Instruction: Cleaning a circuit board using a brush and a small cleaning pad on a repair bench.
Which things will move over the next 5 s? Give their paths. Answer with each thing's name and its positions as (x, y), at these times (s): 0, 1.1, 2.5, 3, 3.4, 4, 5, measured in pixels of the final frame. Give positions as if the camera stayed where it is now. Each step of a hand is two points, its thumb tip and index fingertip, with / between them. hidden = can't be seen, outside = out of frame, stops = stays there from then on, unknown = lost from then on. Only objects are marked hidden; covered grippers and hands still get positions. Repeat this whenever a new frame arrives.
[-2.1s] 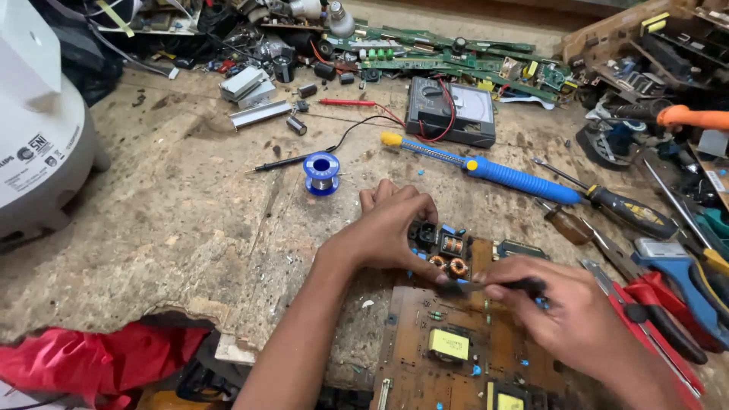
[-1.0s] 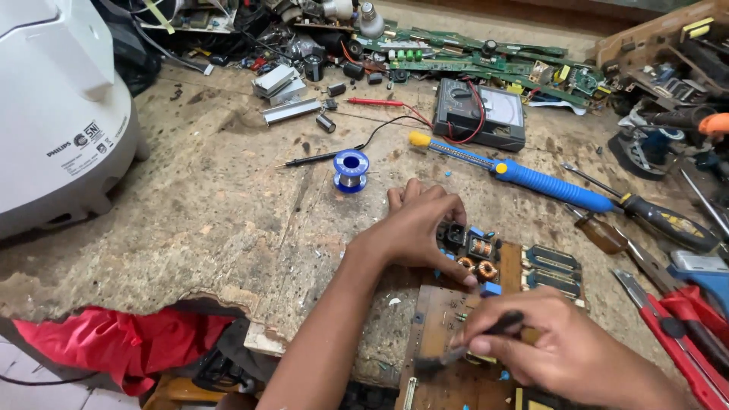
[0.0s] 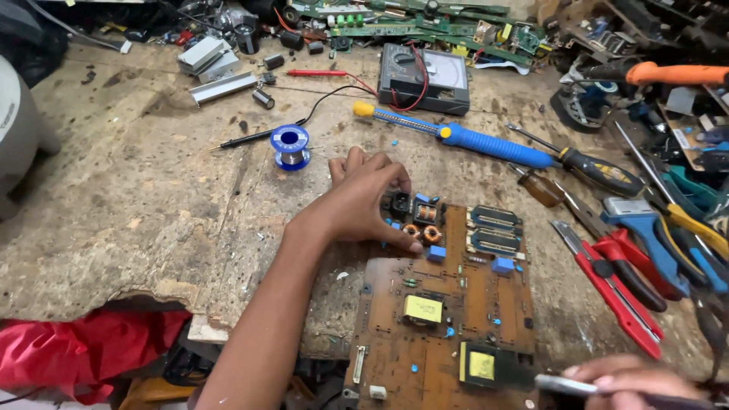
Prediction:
large brown and green circuit board: (444, 310) (455, 314) (438, 279) (440, 281) (442, 282) (446, 276) (434, 274)
small black-handled brush: (592, 389) (604, 304) (533, 395) (593, 278) (548, 299) (611, 286) (632, 320)
left hand: (421, 256)/(402, 201) (396, 395)/(380, 347) (422, 304)/(395, 271) (417, 304)/(395, 275) (417, 306)/(395, 276) (417, 296)/(402, 272) (427, 330)/(429, 317)
right hand: (613, 409)/(583, 385) (619, 298)/(601, 293) (531, 401)/(508, 366) (589, 280)/(583, 267) (568, 291)/(556, 277) (610, 286)/(595, 275) (650, 312)/(636, 301)

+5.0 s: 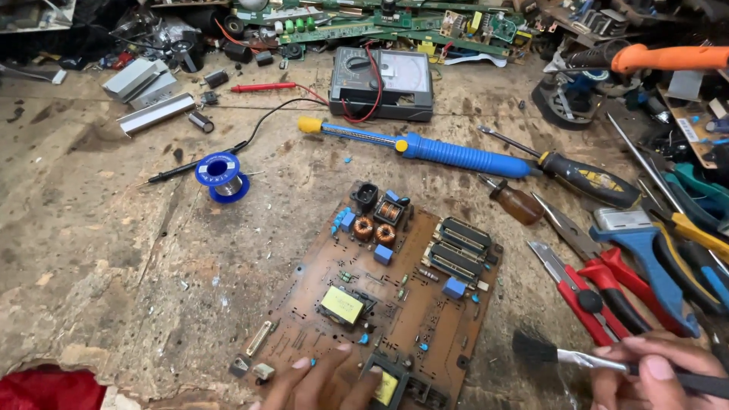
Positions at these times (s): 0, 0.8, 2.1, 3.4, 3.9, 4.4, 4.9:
large brown and green circuit board: (382, 317) (364, 309) (355, 264) (353, 265) (353, 266) stops
small black-handled brush: (621, 367) (625, 362) (496, 344) (443, 365) (512, 382) (500, 408) (469, 403)
left hand: (372, 386)/(373, 371) (344, 394)/(322, 344) (306, 299)/(294, 244) (319, 307)/(294, 243) stops
right hand: (642, 360)/(627, 342) (644, 349)/(627, 339) (502, 332)/(475, 317) (447, 371)/(430, 358) (502, 403)/(486, 380) outside/(469, 392) outside/(442, 395)

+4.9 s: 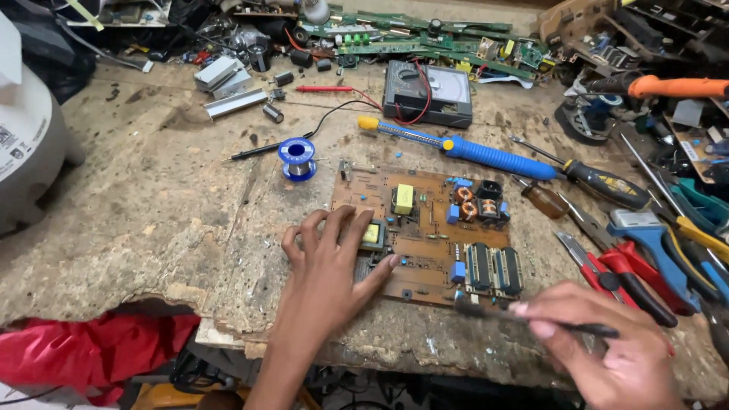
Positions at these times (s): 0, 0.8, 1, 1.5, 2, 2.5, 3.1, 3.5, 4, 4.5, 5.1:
large brown and green circuit board: (423, 232) (423, 231) (422, 233) (423, 231) (427, 237) (423, 233) (420, 234) (419, 233) (412, 236) (412, 234) (401, 233)
small black-handled brush: (535, 320) (487, 338) (483, 282) (515, 264) (550, 246) (470, 265) (472, 303) (446, 235) (420, 261) (360, 300) (353, 259)
left hand: (398, 260)/(369, 211) (398, 258)/(370, 210) (397, 260)/(371, 214) (397, 258)/(372, 212) (397, 260)/(372, 217) (396, 260)/(370, 211) (394, 257)/(367, 213) (371, 243)/(366, 219) (339, 229)/(350, 216) (307, 223)/(337, 208) (278, 225)/(326, 205)
right hand: (526, 326)/(513, 315) (494, 321)/(471, 319) (480, 303)/(463, 296) (554, 399)/(530, 383) (545, 250)/(532, 236) (477, 247)/(461, 242) (469, 297)/(449, 292) (440, 252)/(427, 246) (422, 263)/(411, 257) (354, 281)/(346, 277) (342, 260)/(335, 254)

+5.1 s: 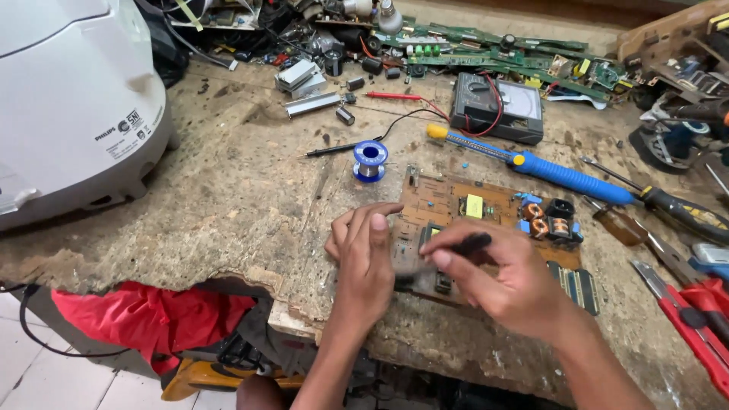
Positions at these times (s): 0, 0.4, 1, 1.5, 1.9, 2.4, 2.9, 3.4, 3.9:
large brown and green circuit board: (487, 241) (490, 243) (492, 238) (501, 239) stops
small black-handled brush: (442, 261) (431, 227) (460, 281) (502, 227) (547, 195) (526, 213) (568, 187) (568, 185) (635, 206)
left hand: (376, 221)/(406, 208) (382, 219)/(407, 209) (388, 217)/(409, 205) (406, 219)/(411, 209) (421, 223)/(412, 212) (444, 240)/(420, 216) (448, 251)/(424, 222) (447, 249)/(427, 223) (459, 253)/(436, 226)
right hand: (432, 261)/(422, 255) (424, 229)/(416, 228) (459, 264)/(442, 262) (507, 215)/(495, 216) (539, 197)/(523, 191) (527, 209)/(515, 202) (549, 185)/(540, 175) (561, 182)/(549, 178) (631, 200)/(608, 198)

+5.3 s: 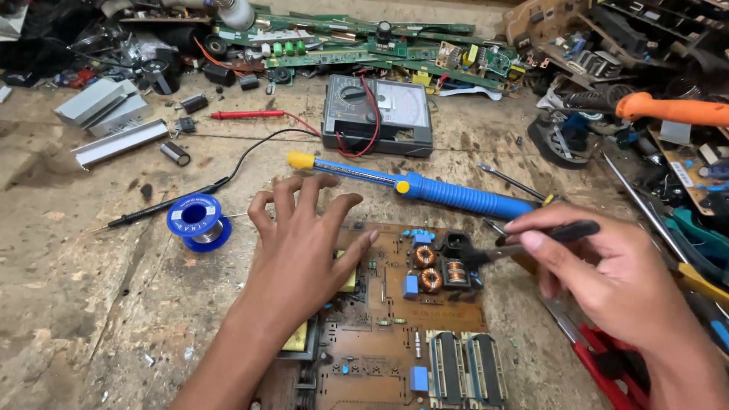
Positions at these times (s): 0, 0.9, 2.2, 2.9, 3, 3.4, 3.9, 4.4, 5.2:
large brown and green circuit board: (378, 319) (383, 322) (379, 320) (378, 317) (379, 315) (379, 311) (373, 303) (372, 293) (389, 356)
small black-handled brush: (530, 243) (509, 248) (518, 224) (487, 234) (519, 209) (544, 243) (573, 228) stops
left hand: (375, 238)/(355, 209) (374, 245)/(354, 211) (374, 242)/(351, 215) (374, 240)/(352, 217) (372, 239)/(349, 216) (359, 234)/(336, 208) (310, 217)/(288, 201) (298, 252)/(216, 208) outside
right hand: (529, 238)/(512, 232) (513, 246)/(499, 242) (519, 218)/(512, 207) (498, 229)/(489, 213) (533, 210)/(524, 192) (553, 266)/(540, 222) (460, 326)/(466, 235) (478, 316)/(488, 210) outside

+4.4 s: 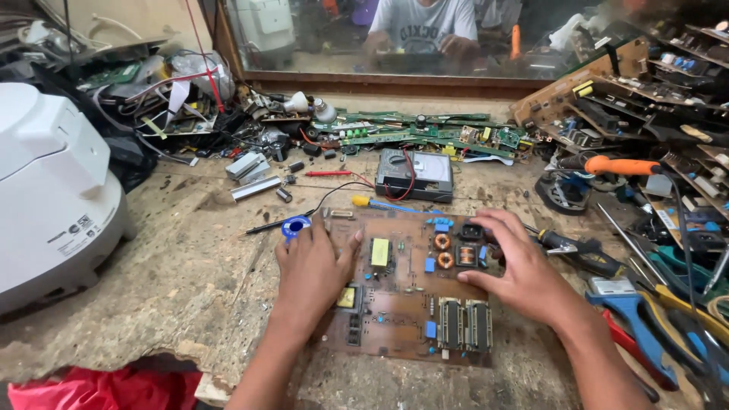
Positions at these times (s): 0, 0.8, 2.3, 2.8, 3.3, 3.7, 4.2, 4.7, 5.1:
large brown and green circuit board: (403, 282) (409, 309) (419, 300) (419, 300) (419, 300) (419, 300) (419, 300) (419, 300) (412, 314)
left hand: (360, 231)/(318, 212) (316, 379)/(294, 345) (305, 316)/(290, 302) (302, 275)/(293, 269) (319, 329)/(307, 306) (350, 343)/(336, 319) (348, 319)/(338, 299) (328, 309)/(321, 290) (348, 336)/(309, 334)
right hand: (461, 277)/(473, 221) (498, 372)/(474, 329) unknown

